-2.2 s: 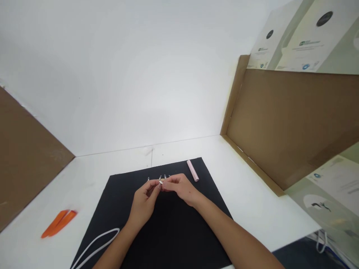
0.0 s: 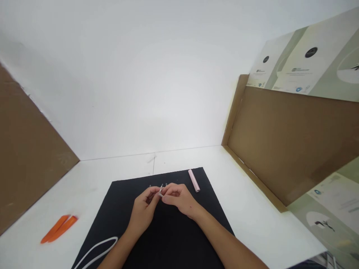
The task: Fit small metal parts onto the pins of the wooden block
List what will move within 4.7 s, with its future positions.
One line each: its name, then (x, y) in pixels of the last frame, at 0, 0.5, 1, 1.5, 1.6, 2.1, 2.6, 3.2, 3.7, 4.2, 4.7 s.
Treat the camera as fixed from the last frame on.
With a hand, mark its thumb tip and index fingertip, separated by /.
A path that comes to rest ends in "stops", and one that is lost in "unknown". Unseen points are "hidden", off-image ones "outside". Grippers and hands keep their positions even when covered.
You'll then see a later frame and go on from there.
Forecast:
small silver-white stick tool: (161, 195) (163, 190) (162, 193) (162, 190) (162, 194) (163, 189) (163, 191) (164, 190) (162, 194) (164, 187) (164, 192)
right hand: (163, 200)/(164, 199) (163, 194)/(164, 196) (164, 196)/(165, 198) (163, 194)/(163, 196) (163, 198)/(164, 199) (163, 192)/(164, 195) (163, 194)/(164, 197) (164, 193)/(164, 196) (164, 199)/(165, 199) (165, 189)/(166, 194) (165, 195)/(166, 197)

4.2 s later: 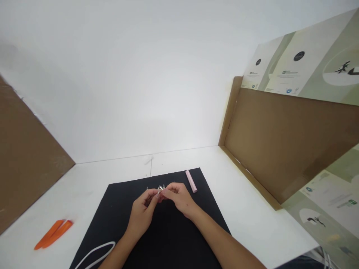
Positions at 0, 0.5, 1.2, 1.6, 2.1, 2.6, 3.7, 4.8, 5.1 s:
small silver-white stick tool: (161, 188) (160, 194) (162, 188) (158, 197) (163, 187) (170, 179) (171, 179) (177, 176) (178, 176)
left hand: (160, 194)/(162, 194) (159, 194)/(162, 191) (160, 194)/(162, 194) (159, 194)/(160, 192) (154, 190)/(155, 188) (153, 191)/(153, 191) (154, 193)/(151, 188) (163, 202)/(161, 188) (161, 202)/(159, 189)
right hand: (162, 190)/(163, 196) (161, 196)/(163, 199) (162, 191)/(163, 195) (160, 200)/(161, 201) (164, 189)/(164, 193) (170, 180)/(170, 186) (171, 180)/(171, 186) (177, 174)/(176, 181) (177, 173)/(176, 181)

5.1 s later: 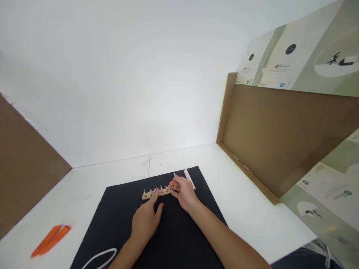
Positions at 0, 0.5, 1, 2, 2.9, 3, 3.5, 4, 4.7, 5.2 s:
small silver-white stick tool: (175, 176) (177, 174) (166, 180) (159, 189) (157, 197) (156, 200) (158, 194) (160, 189) (161, 187) (158, 192)
left hand: (159, 203)/(158, 189) (160, 203)/(161, 199) (162, 198)/(159, 195) (158, 194)/(160, 194) stops
right hand: (174, 173)/(174, 181) (176, 172)/(175, 179) (167, 182)/(167, 189) (162, 190)/(161, 197) (158, 199)/(160, 205) (158, 201)/(160, 206) (159, 196)/(160, 201) (161, 191)/(161, 197) (162, 188)/(162, 195) (160, 194)/(160, 199)

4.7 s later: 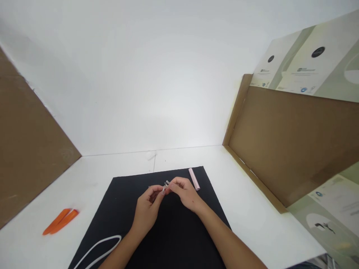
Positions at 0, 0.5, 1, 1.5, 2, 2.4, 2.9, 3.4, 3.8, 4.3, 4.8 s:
small silver-white stick tool: (168, 182) (165, 187) (164, 194) (164, 191) (167, 184) (165, 187) (164, 192) (165, 190) (166, 183) (165, 188) (169, 180)
right hand: (169, 184)/(169, 190) (166, 189)/(166, 194) (164, 197)/(166, 199) (165, 194)/(166, 197) (168, 185)/(168, 191) (166, 190)/(166, 195) (165, 196)/(166, 197) (165, 191)/(166, 196) (167, 185)/(168, 191) (166, 191)/(165, 195) (170, 180)/(169, 186)

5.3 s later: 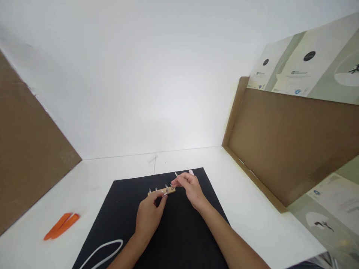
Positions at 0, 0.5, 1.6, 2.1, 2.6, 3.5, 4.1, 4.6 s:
small silver-white stick tool: (177, 175) (176, 175) (178, 173) (180, 172) (184, 171) (171, 184) (172, 182) (168, 186)
small pale metal part: hidden hidden (167, 187) (167, 188) (170, 191) (167, 190) (157, 187) (164, 190)
left hand: (165, 195)/(165, 193) (160, 190)/(160, 192) (173, 203)/(171, 188) (171, 203)/(169, 187) (170, 202)/(173, 194) (167, 194)/(164, 190) (159, 188)/(161, 185) (164, 191)/(168, 187)
right hand: (177, 175)/(176, 182) (177, 176)/(176, 182) (179, 174)/(178, 179) (181, 172)/(179, 177) (184, 170)/(182, 177) (172, 187)/(171, 191) (174, 183)/(171, 190) (170, 187)/(168, 192)

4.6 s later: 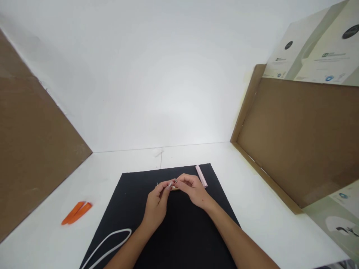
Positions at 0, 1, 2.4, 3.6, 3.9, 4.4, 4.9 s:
small silver-white stick tool: (175, 181) (173, 191) (174, 188) (174, 189) (175, 186) (174, 190) (174, 185)
right hand: (177, 182)/(175, 187) (175, 194)/(175, 197) (175, 192)/(177, 194) (175, 193)/(177, 194) (175, 189)/(176, 191) (175, 195)/(176, 195) (176, 187)/(176, 190)

